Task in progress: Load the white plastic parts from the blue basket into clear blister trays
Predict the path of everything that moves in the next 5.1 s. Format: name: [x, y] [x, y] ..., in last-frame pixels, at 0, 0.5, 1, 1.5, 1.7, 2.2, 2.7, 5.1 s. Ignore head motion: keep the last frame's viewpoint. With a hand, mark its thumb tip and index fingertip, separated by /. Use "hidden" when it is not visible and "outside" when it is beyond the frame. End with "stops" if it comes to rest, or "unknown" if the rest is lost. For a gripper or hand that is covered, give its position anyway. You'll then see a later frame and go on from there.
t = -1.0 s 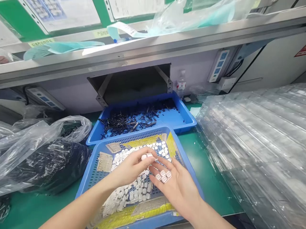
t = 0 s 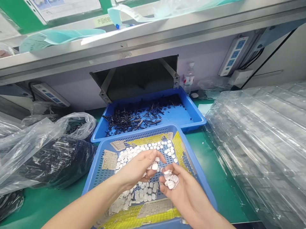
handful of white plastic parts: [168, 179] [163, 173] [166, 176] [177, 179] [182, 185] [166, 183] [183, 183] hidden
left hand: [158, 150]/[163, 163] [165, 158]/[174, 167] [164, 162]/[176, 160] [162, 155]/[175, 159] [162, 153]/[172, 163] [162, 158]/[169, 161] [156, 147]/[169, 163] unknown
right hand: [172, 162]/[168, 168] [163, 170]/[163, 170] [166, 167]/[163, 175] [175, 165]/[178, 173] [176, 166]/[180, 179] [157, 181]/[153, 172] [173, 169]/[174, 176] unknown

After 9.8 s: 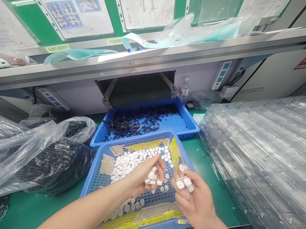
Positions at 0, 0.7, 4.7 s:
left hand: [162, 152]/[165, 168] [162, 154]/[162, 166] [160, 158]/[157, 163]
right hand: [184, 168]/[186, 176] [180, 175]/[172, 176] unknown

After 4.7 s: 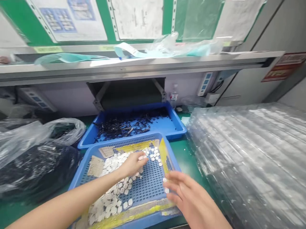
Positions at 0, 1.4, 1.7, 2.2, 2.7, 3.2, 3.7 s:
handful of white plastic parts: [142, 158] [145, 170] [142, 162] [144, 167] [145, 163] [148, 165] [155, 170]
left hand: [148, 157]/[146, 162] [141, 142]/[142, 147] [143, 146]/[144, 153] [140, 145]/[141, 151] [140, 148]/[145, 153] [140, 150]/[145, 155] [139, 149]/[143, 154]

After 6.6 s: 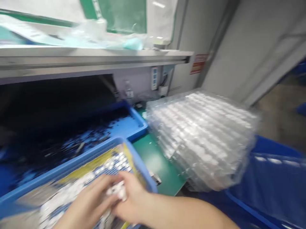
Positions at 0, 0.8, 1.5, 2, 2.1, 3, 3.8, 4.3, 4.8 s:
handful of white plastic parts: [117, 190] [114, 190] [107, 193] [106, 193] [106, 193] [103, 196] [101, 199] [103, 200] [108, 203]
right hand: [115, 172]/[105, 180] [119, 167]/[105, 172] [113, 204]/[101, 172] [115, 191]/[101, 168] [115, 186]/[101, 168] [103, 185]/[100, 173] [97, 182]/[96, 197] [92, 191]/[98, 199] [100, 200]/[102, 200]

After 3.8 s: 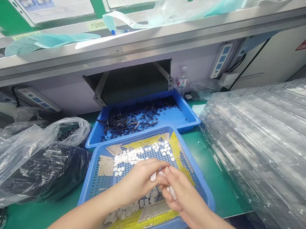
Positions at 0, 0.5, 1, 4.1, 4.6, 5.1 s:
handful of white plastic parts: [165, 181] [169, 184] [175, 191] hidden hidden hidden
left hand: [168, 176]/[171, 167] [169, 188]/[165, 153] [149, 141]/[157, 150] [169, 182]/[165, 185] [160, 159]/[161, 166] [157, 163]/[158, 166]
right hand: [165, 166]/[159, 176] [160, 171]/[162, 179] [170, 185]/[169, 185] [201, 224]/[189, 201] [167, 161]/[156, 166] [168, 162]/[158, 165]

